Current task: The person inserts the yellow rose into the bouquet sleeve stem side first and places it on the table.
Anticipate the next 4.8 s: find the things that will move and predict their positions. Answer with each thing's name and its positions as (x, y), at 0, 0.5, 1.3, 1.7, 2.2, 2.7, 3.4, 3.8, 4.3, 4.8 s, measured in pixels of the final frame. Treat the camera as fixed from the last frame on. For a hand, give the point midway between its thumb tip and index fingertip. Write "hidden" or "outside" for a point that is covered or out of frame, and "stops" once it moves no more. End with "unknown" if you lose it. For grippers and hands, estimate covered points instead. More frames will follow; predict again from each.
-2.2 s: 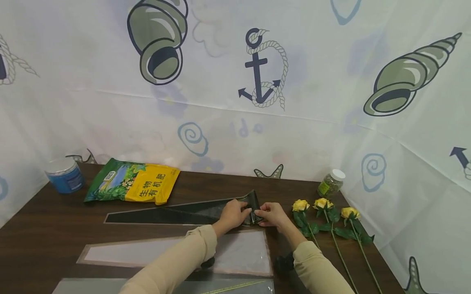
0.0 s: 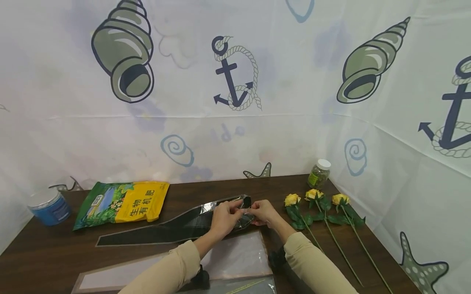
yellow rose with leafy stem: (306, 227) (306, 227) (304, 228) (299, 189) (284, 182) (267, 191) (261, 193) (255, 198) (251, 202) (248, 203)
right hand: (242, 212) (244, 211) (297, 229) (294, 185) (285, 177) (269, 184) (263, 186) (257, 187) (258, 187) (263, 187)

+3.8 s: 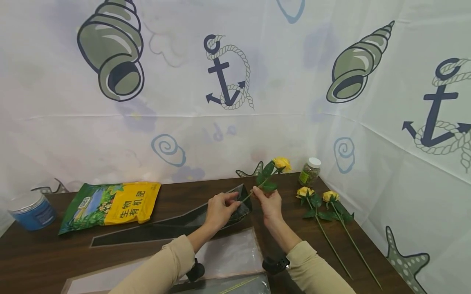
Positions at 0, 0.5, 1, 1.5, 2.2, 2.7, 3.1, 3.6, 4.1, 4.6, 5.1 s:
yellow rose with leafy stem: (248, 197) (244, 201) (242, 202) (233, 204) (232, 207) (223, 210) (217, 209) (214, 212) (212, 214) stops
left hand: (233, 197) (236, 198) (236, 198) (236, 195) (236, 196) (236, 195) (235, 195) (236, 193) (236, 191) (236, 192) (220, 207)
right hand: (250, 186) (251, 185) (256, 186) (248, 192) (257, 186) (247, 191) (248, 192) (247, 195) (241, 201) (238, 202) (240, 199)

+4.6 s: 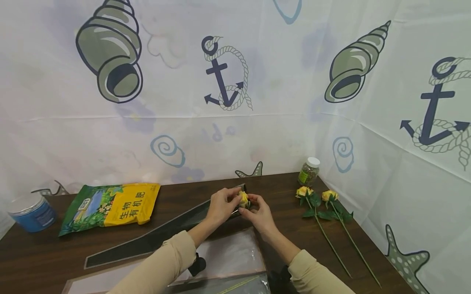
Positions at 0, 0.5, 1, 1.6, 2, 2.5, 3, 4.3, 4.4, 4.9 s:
black bouquet sleeve: (177, 230) (178, 231) (177, 231) (172, 224) (170, 222) (172, 222) (172, 220) stops
pale pink bouquet sleeve: (185, 262) (185, 262) (185, 262) (185, 262) (185, 262) (185, 262) (185, 262) (175, 257) stops
yellow rose with leafy stem: (210, 216) (210, 215) (205, 217) (192, 217) (188, 217) stops
left hand: (235, 192) (219, 208) (219, 207) (214, 203) (209, 209) (207, 210) (208, 208) (229, 249) (229, 249) (233, 239)
right hand: (237, 202) (240, 199) (235, 202) (232, 202) (236, 205) (240, 213) (252, 215) (249, 240) (249, 238) (245, 241)

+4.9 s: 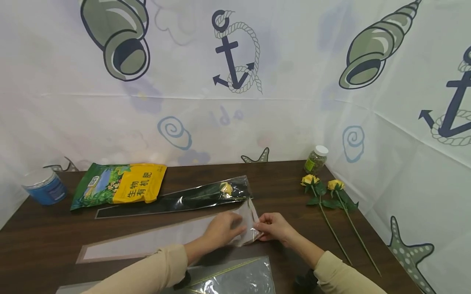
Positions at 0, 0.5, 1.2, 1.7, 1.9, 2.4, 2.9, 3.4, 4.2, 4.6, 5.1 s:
yellow rose with leafy stem: (322, 208) (322, 208) (322, 208) (322, 208) (322, 208) (322, 210) (303, 208) (293, 183) (285, 185) (286, 185) (273, 191)
left hand: (238, 224) (243, 215) (246, 214) (245, 214) (242, 211) (242, 210) (239, 210) (241, 209) (244, 208) (245, 207) (249, 200)

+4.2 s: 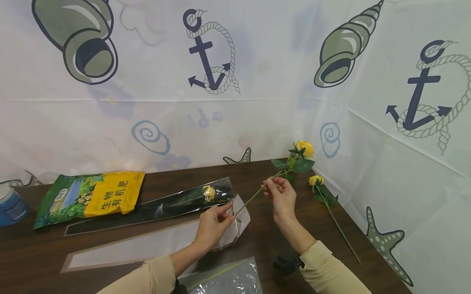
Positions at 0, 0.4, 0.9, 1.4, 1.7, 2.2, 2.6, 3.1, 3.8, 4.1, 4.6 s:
yellow rose with leafy stem: (266, 185) (267, 185) (255, 191) (254, 190) (255, 188) (255, 189) (246, 196) (243, 202) (238, 207) stops
left hand: (227, 210) (228, 209) (232, 202) (231, 202) (231, 203) (231, 202) (232, 200) (232, 203) (231, 201) stops
right hand: (263, 179) (264, 180) (249, 187) (247, 185) (249, 184) (248, 184) (243, 187) (255, 176) (249, 190) (246, 192) (250, 187)

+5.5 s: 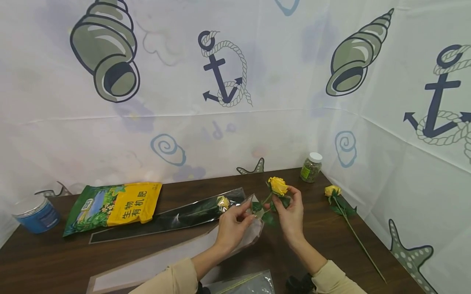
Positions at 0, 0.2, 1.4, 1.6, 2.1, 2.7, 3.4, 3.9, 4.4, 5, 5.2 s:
yellow rose with leafy stem: (249, 217) (249, 218) (238, 225) (234, 226) (233, 227) (230, 228) (227, 229) (220, 233) (223, 232) (214, 242) (208, 244)
left hand: (246, 209) (247, 209) (248, 206) (248, 206) (247, 206) (249, 205) (246, 205) (243, 207) (223, 229) (225, 233) (225, 235)
right hand: (272, 191) (271, 192) (261, 202) (259, 205) (262, 204) (260, 207) (255, 213) (249, 217) (254, 216) (247, 224) (245, 226)

